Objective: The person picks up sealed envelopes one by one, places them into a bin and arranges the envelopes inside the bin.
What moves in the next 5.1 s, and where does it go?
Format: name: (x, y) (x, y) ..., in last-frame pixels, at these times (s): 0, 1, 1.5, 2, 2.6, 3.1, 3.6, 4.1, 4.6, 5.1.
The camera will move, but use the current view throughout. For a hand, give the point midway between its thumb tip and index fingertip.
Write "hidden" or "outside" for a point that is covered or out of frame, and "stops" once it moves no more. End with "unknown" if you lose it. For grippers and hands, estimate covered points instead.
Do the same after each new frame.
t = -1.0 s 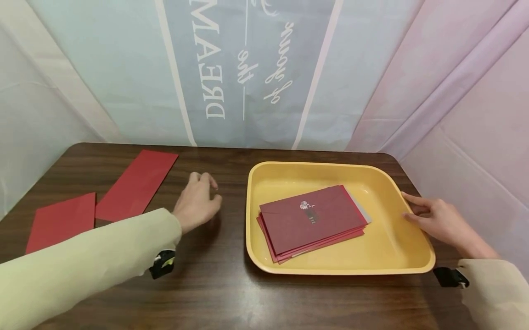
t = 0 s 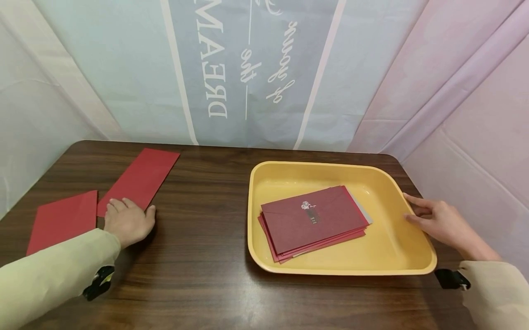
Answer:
red envelope: (141, 184) (176, 212) (183, 223) (187, 224) (188, 226) (188, 226) (189, 226) (189, 226) (194, 216) (203, 216)
left hand: (136, 205) (205, 247) (215, 242) (178, 211) (178, 224) (163, 217) (162, 220) (159, 216) (154, 196) (162, 190)

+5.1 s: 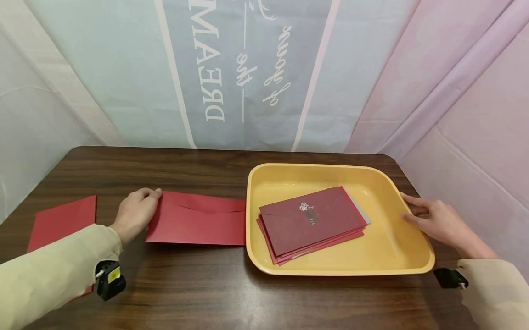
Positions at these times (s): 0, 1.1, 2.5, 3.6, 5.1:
red envelope: (201, 219) (179, 182) (289, 198) (309, 218) (310, 218)
left hand: (160, 194) (122, 167) (252, 182) (268, 202) (238, 205)

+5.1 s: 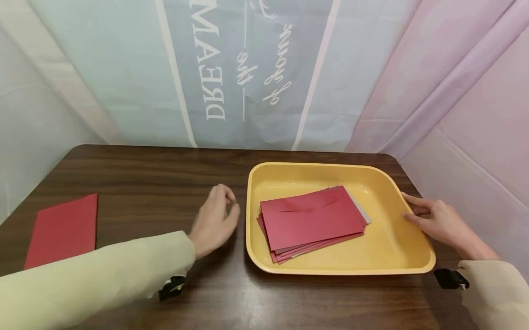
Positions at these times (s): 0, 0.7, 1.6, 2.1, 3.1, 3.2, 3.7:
red envelope: (62, 247) (62, 247) (65, 253) (91, 243) (100, 241) stops
left hand: (237, 204) (133, 222) (80, 249) (107, 235) (76, 221) stops

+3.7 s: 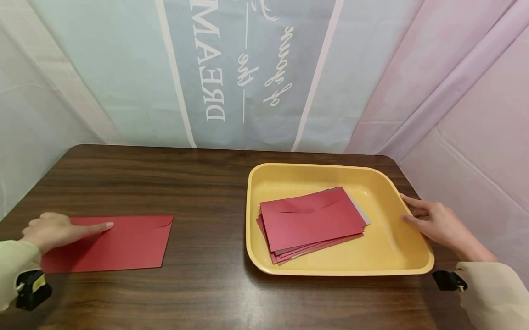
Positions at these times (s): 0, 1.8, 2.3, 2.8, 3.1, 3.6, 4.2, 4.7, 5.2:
red envelope: (103, 244) (167, 218) (185, 207) (200, 203) (209, 200) (255, 200) (297, 207) (311, 212) (313, 217)
left hand: (76, 226) (116, 197) (131, 188) unknown

